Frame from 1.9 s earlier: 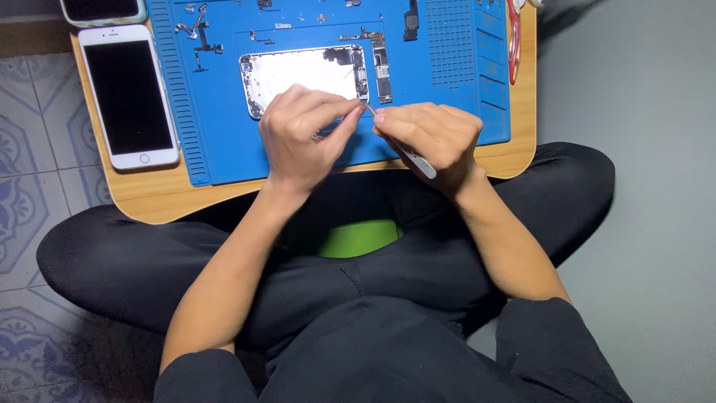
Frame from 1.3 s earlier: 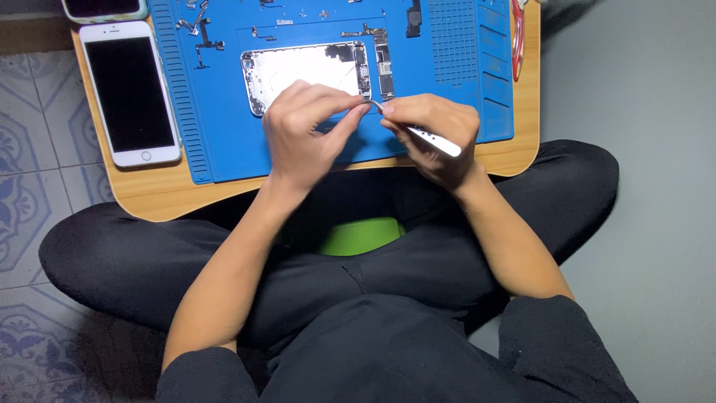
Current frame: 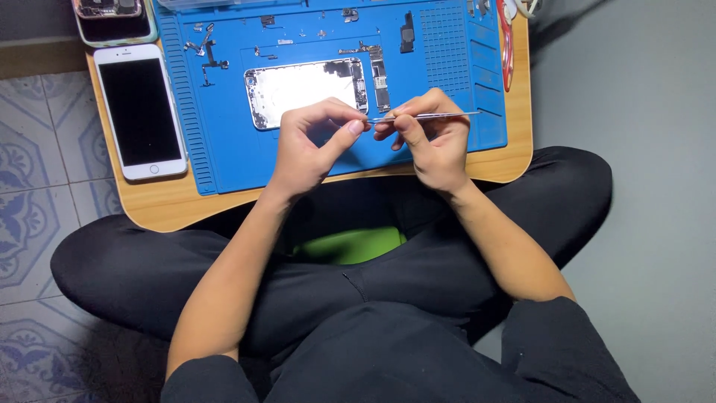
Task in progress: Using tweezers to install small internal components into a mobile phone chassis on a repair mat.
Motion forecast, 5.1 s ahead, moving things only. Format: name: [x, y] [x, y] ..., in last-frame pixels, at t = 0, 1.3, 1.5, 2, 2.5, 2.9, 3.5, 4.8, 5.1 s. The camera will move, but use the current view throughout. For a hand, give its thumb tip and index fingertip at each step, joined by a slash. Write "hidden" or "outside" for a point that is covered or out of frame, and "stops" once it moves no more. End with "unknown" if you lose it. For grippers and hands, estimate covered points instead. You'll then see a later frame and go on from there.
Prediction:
silver metal tweezers: [425, 116] [423, 126] [425, 125] [436, 108] [409, 106] [404, 107] stops
tiny metal phone component: [370, 121] [368, 127] [369, 127] [386, 106] [363, 105] stops
left hand: [364, 120]/[369, 117] [363, 127]/[364, 129] [363, 128]/[364, 128] [348, 107]/[348, 107] [354, 115]/[354, 108] [360, 118]/[355, 109] stops
right hand: [397, 116]/[398, 117] [392, 125]/[396, 126] [393, 124]/[397, 123] [402, 98]/[406, 101] [386, 96]/[381, 100] [383, 97]/[377, 101] [378, 101]/[378, 103] stops

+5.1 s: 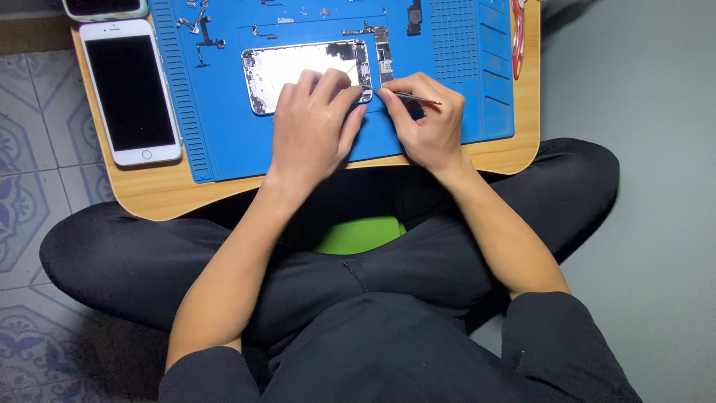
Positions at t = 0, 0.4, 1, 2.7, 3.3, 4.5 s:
silver metal tweezers: [407, 96] [453, 79] [497, 14] [468, 20] stops
small blue screwdriver: hidden hidden hidden outside outside [390, 89]
left hand: [364, 106]/[357, 92] [364, 106]/[357, 93] [365, 107]/[356, 92] [387, 135]/[350, 100] [385, 127]/[349, 99] [382, 129]/[357, 92]
right hand: [382, 89]/[384, 90] [430, 62]/[428, 57] [495, 6]/outside outside outside [384, 93]/[391, 81]

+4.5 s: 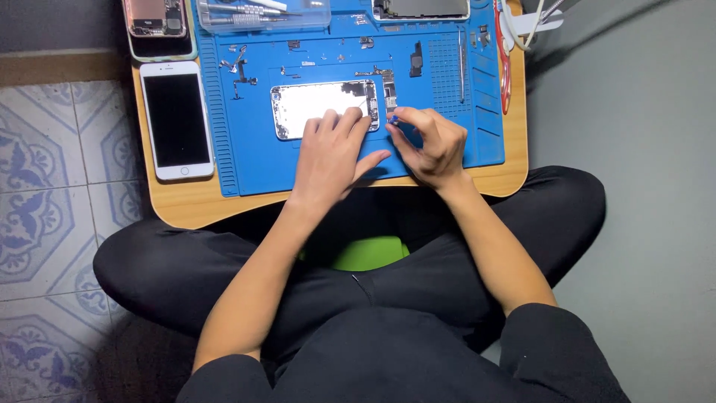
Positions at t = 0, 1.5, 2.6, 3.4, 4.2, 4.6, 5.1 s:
small blue screwdriver: [395, 120] [388, 101] [384, 104] stops
right hand: [389, 123]/[396, 113] [381, 110]/[399, 94] [380, 112]/[395, 95] [380, 106]/[385, 98] [376, 107]/[381, 101] [379, 104]/[380, 99] [380, 104]/[377, 94]

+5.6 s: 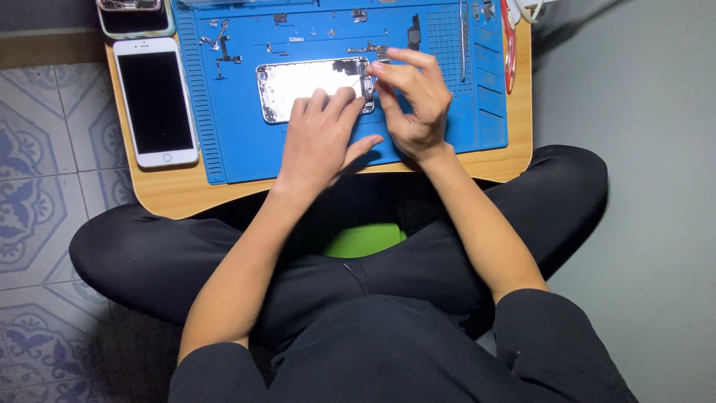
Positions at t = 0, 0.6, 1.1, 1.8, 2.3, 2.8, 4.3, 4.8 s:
small blue screwdriver: [374, 84] [373, 89] [374, 87] [373, 88] [373, 88] [380, 85] [387, 78] [404, 71]
right hand: [377, 79]/[374, 71] [368, 87]/[375, 87] [374, 85]/[375, 78] [382, 90]/[371, 78] [378, 88]/[374, 78] [376, 86]/[382, 83] [386, 83]/[392, 74] [401, 71]/[407, 58]

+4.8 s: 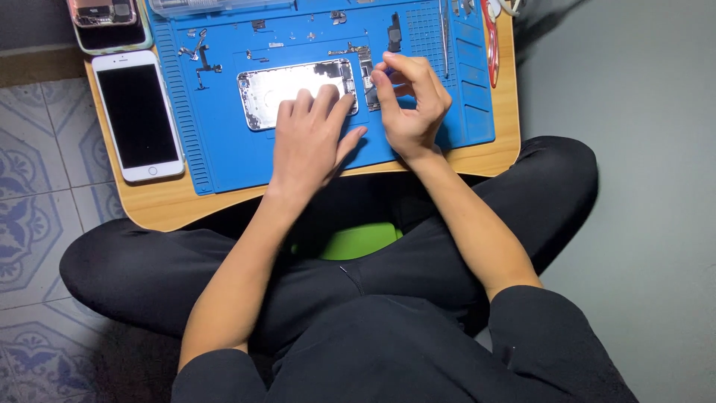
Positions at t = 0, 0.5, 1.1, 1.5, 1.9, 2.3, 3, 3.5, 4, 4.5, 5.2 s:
small blue screwdriver: [381, 71] [379, 71] [380, 69] [380, 70] [380, 69] [388, 68] [380, 123] [390, 104] [398, 108] [394, 110] [395, 86]
left hand: [364, 126]/[345, 99] [363, 128]/[344, 99] [360, 126]/[348, 94] [360, 125]/[347, 95] [366, 119]/[346, 87] [370, 126]/[347, 84] [353, 128]/[355, 132] [343, 114]/[343, 111] [364, 128]/[358, 126] [346, 122]/[341, 123] [336, 103]/[334, 106]
right hand: [379, 70]/[384, 57] [375, 71]/[379, 58] [376, 71]/[380, 56] [375, 70]/[380, 57] [376, 71]/[381, 56] [383, 68]/[390, 55] [361, 126]/[380, 110] [373, 97]/[387, 97] [401, 99]/[403, 100] [387, 98]/[389, 101] [397, 76]/[395, 77]

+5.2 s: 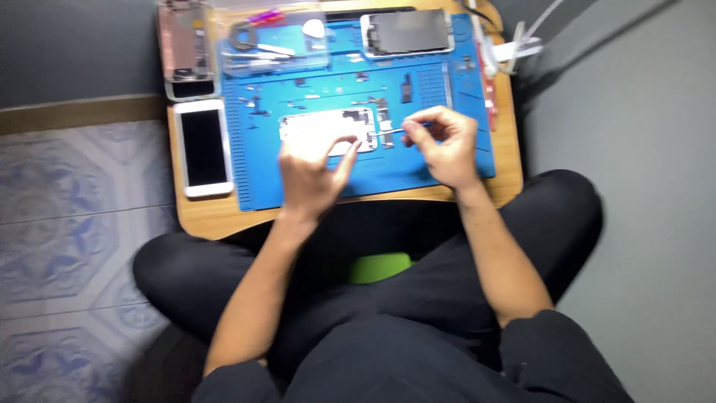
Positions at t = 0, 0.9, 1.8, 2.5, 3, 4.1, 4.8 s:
small blue screwdriver: [406, 129] [394, 138] [383, 148] [382, 136] [383, 132] [379, 140] [370, 124]
left hand: [358, 140]/[356, 142] [352, 147]/[353, 144] [358, 147]/[359, 146] [357, 143]/[357, 141] [354, 142]/[355, 140] [344, 147]/[345, 147] [314, 138]/[310, 147]
right hand: [408, 121]/[407, 123] [387, 137]/[386, 133] [390, 141]/[386, 148] [389, 131]/[381, 127] [387, 132]/[382, 125] [383, 140]/[378, 137] [373, 118]/[370, 120]

